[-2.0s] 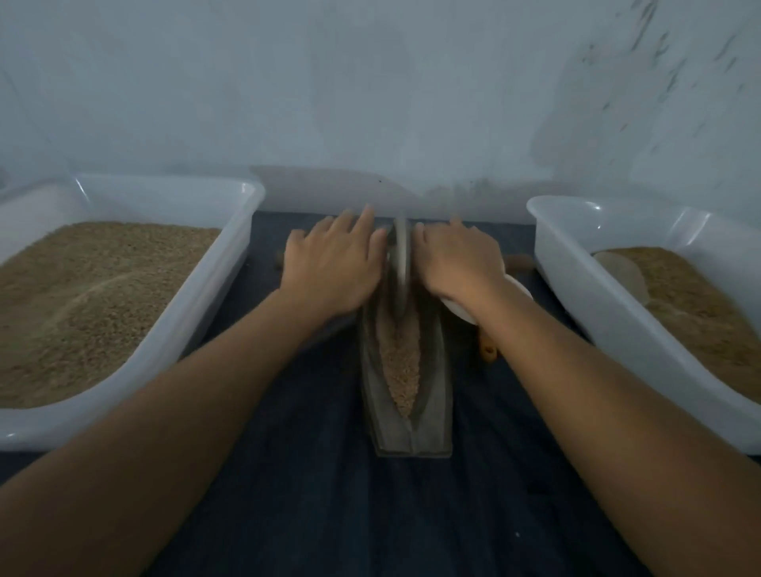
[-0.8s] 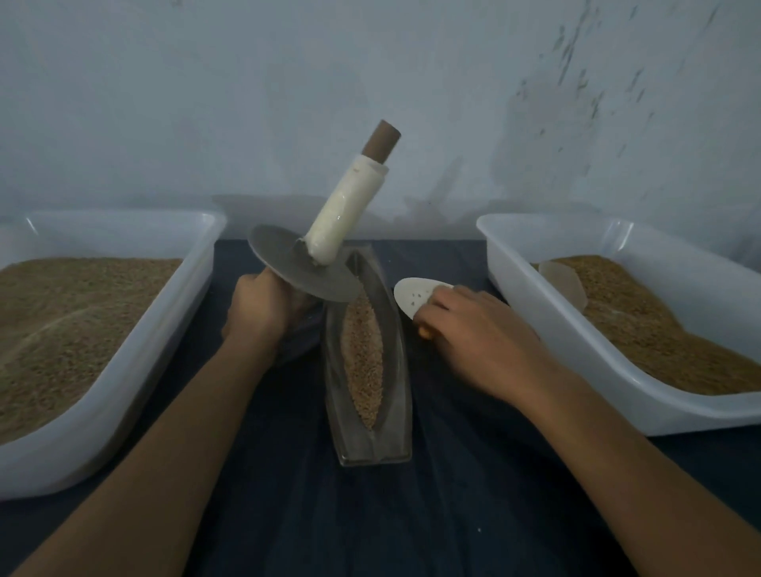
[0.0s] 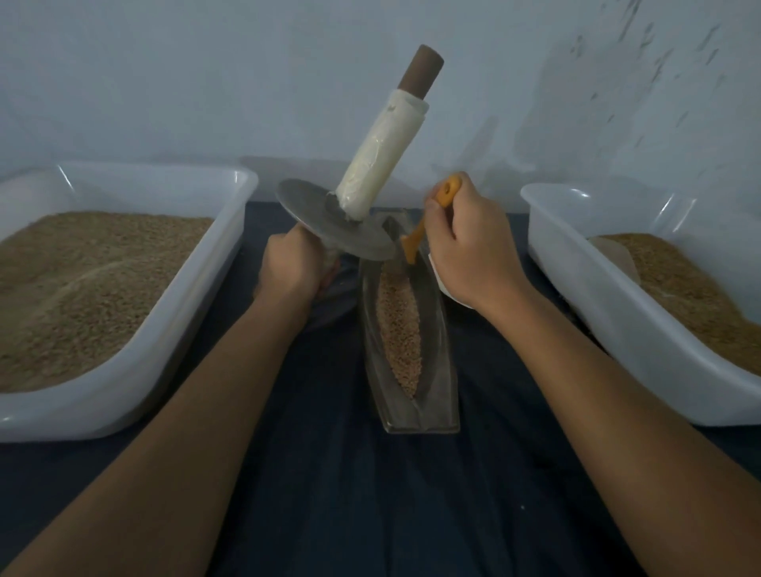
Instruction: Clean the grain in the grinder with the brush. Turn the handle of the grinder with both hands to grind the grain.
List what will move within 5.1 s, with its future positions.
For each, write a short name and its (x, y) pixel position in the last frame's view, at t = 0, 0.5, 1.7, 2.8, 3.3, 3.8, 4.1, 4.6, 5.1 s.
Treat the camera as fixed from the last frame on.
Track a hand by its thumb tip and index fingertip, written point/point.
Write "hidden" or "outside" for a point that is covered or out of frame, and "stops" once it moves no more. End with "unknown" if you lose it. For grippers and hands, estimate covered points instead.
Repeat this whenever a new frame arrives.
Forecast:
metal grinding wheel with white-wrapped wooden handle: (339, 218) (346, 220) (355, 224) (363, 232) (364, 231) (346, 233) (347, 235) (374, 258) (396, 256)
orange-handled brush: (422, 230) (418, 225) (447, 289) (441, 281) (441, 271) (497, 217) (497, 238) (472, 297) (472, 297)
left hand: (305, 234)/(313, 245) (323, 233)/(339, 248) (328, 231)/(338, 254) (330, 243)/(337, 262) (332, 231)/(341, 259) (305, 227)/(309, 262) (310, 220)/(311, 265) (331, 228)/(323, 276) (352, 219)/(337, 254)
right hand: (437, 197)/(437, 216) (444, 194)/(447, 215) (464, 203)/(478, 233) (452, 210)/(477, 244) (454, 203)/(479, 237) (543, 153)/(537, 181) (491, 239)/(487, 241) (495, 280)/(459, 279) (431, 223)/(455, 256)

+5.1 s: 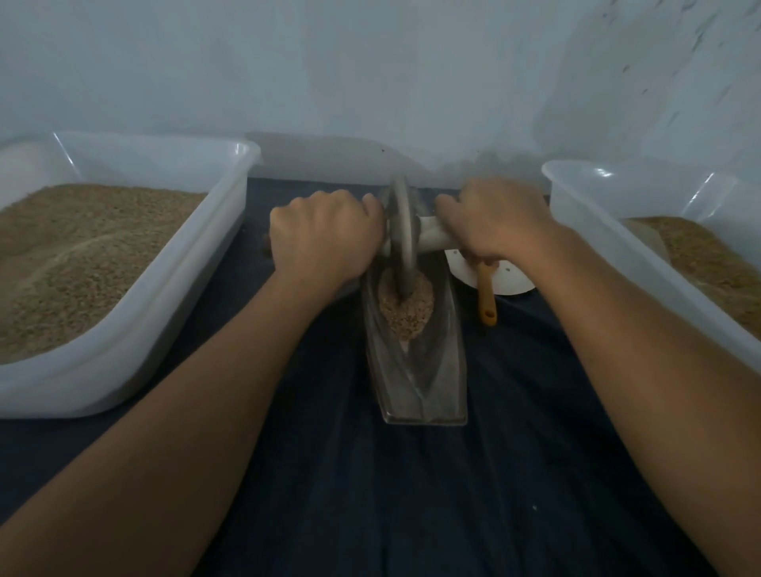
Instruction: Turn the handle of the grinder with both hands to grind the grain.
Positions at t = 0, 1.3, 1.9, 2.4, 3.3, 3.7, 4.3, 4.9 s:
metal grinding wheel with white-wrapped wooden handle: (404, 234) (418, 275) (411, 250) (403, 226) (408, 220) (420, 273) (401, 227) (403, 236)
left hand: (358, 194)/(341, 231) (387, 238)/(359, 265) (373, 221)/(355, 242) (372, 202)/(353, 217) (385, 184)/(356, 208) (385, 234)/(347, 269) (336, 211)/(322, 221) (336, 228)/(325, 231)
right hand: (443, 199)/(468, 236) (486, 252)/(496, 295) (467, 223)/(485, 253) (451, 192)/(468, 220) (455, 208)/(465, 221) (490, 248)/(500, 291) (453, 189)/(474, 228) (455, 200)/(475, 237)

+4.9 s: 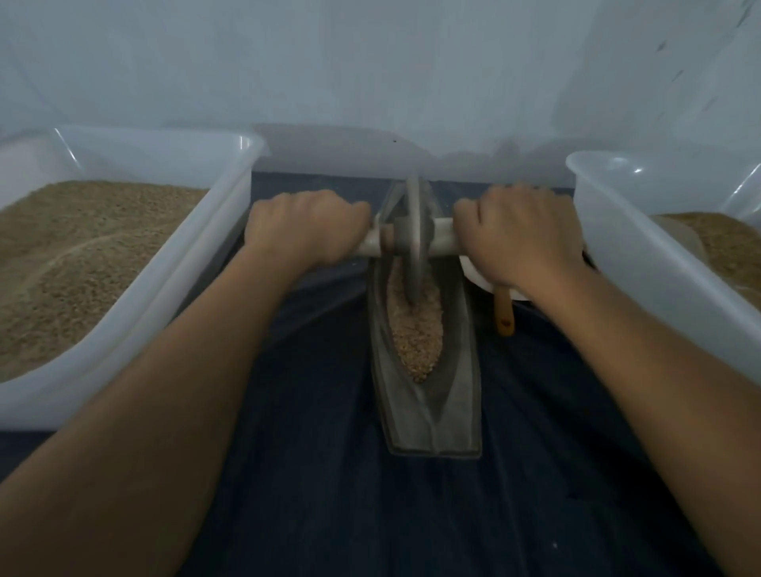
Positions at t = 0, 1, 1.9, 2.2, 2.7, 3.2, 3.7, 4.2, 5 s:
metal grinding wheel with white-wrapped wooden handle: (415, 237) (420, 217) (415, 222) (418, 259) (416, 240) (423, 273) (417, 227) (423, 276) (429, 261)
left hand: (344, 227)/(332, 231) (343, 219)/(332, 234) (337, 220)/(338, 223) (351, 235)/(329, 251) (344, 226)/(333, 230) (336, 257)/(328, 274) (352, 200)/(335, 220) (333, 264)/(321, 282) (347, 231)/(344, 254)
right hand: (471, 199)/(493, 238) (473, 205)/(485, 212) (466, 193)/(485, 220) (484, 225)/(503, 266) (475, 201)/(488, 232) (496, 234)/(505, 287) (469, 186)/(490, 228) (497, 241)/(514, 292) (493, 235)/(508, 283)

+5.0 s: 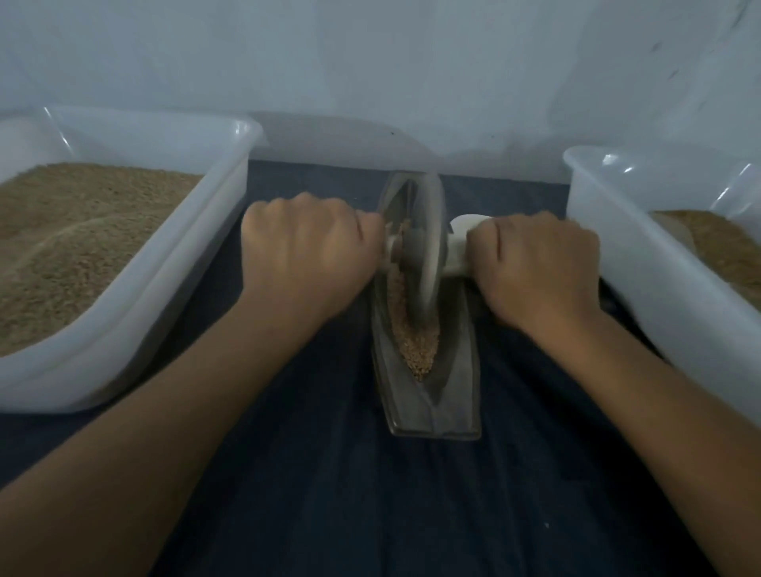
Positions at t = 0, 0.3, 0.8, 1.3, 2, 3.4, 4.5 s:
metal grinding wheel with white-wrapped wooden handle: (427, 250) (418, 262) (419, 228) (421, 239) (423, 268) (415, 208) (409, 229)
left hand: (345, 219)/(342, 242) (334, 226)/(324, 257) (354, 204)/(338, 211) (353, 205)/(332, 224) (352, 234)/(328, 268) (361, 179)/(338, 191) (352, 218)/(336, 228)
right hand: (491, 226)/(504, 273) (489, 224)/(505, 270) (473, 200)/(490, 232) (475, 202)/(493, 242) (499, 236)/(511, 284) (463, 178)/(477, 213) (472, 194)/(494, 242)

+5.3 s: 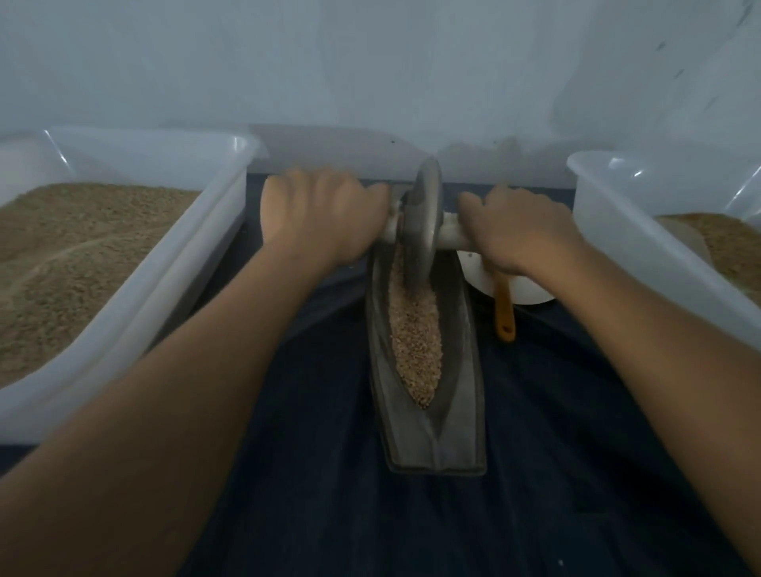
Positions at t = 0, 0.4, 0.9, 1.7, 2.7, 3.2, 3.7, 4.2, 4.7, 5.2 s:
metal grinding wheel with white-wrapped wooden handle: (424, 226) (426, 289) (412, 226) (425, 223) (416, 237) (422, 237) (425, 301) (412, 230) (411, 223) (435, 291)
left hand: (362, 192)/(346, 202) (343, 256)/(325, 286) (346, 208)/(331, 222) (367, 182)/(345, 216) (369, 214)/(358, 231) (367, 204)/(358, 229) (370, 254)/(347, 304) (372, 224)/(357, 239) (373, 200)/(360, 208) (381, 249)/(350, 217)
right hand: (476, 203)/(490, 230) (502, 250)/(515, 298) (468, 186)/(491, 231) (476, 194)/(491, 230) (479, 202)/(492, 247) (479, 201)/(486, 231) (491, 257)/(497, 315) (457, 204)/(473, 241) (453, 186)/(466, 218) (480, 253)/(491, 307)

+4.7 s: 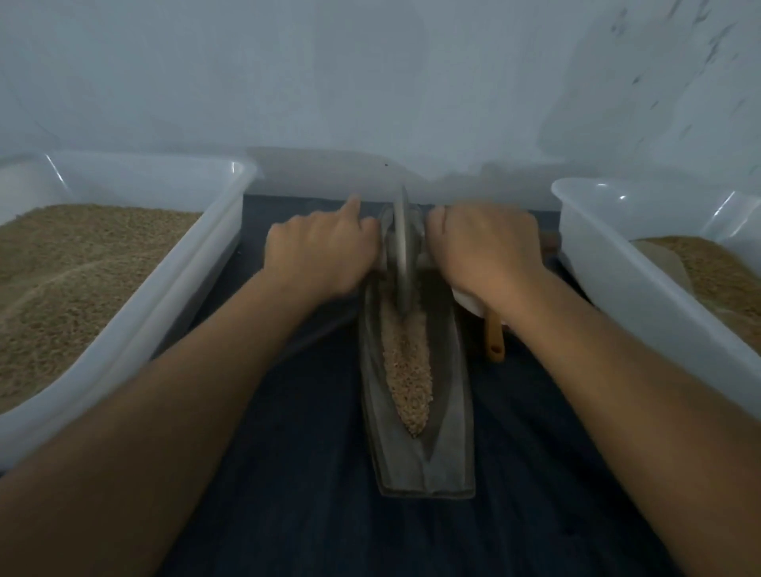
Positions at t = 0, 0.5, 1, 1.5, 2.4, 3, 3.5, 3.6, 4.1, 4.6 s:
metal grinding wheel with white-wrapped wooden handle: (403, 246) (426, 314) (403, 259) (413, 253) (403, 229) (414, 253) (411, 310) (411, 306) (405, 270) (407, 236)
left hand: (366, 224)/(354, 231) (373, 274)/(344, 241) (367, 241)/(347, 257) (384, 205)/(370, 215) (365, 204)/(360, 213) (378, 216)/(364, 194) (371, 267)/(363, 238) (370, 262)/(362, 231) (369, 242)/(363, 239) (367, 204)/(363, 213)
right hand: (442, 212)/(456, 242) (468, 278)/(480, 330) (439, 227)/(453, 271) (441, 214)/(452, 252) (430, 198)/(441, 229) (440, 210)/(441, 231) (449, 275)/(455, 255) (444, 265)/(449, 259) (438, 238)/(437, 235) (431, 201)/(440, 228)

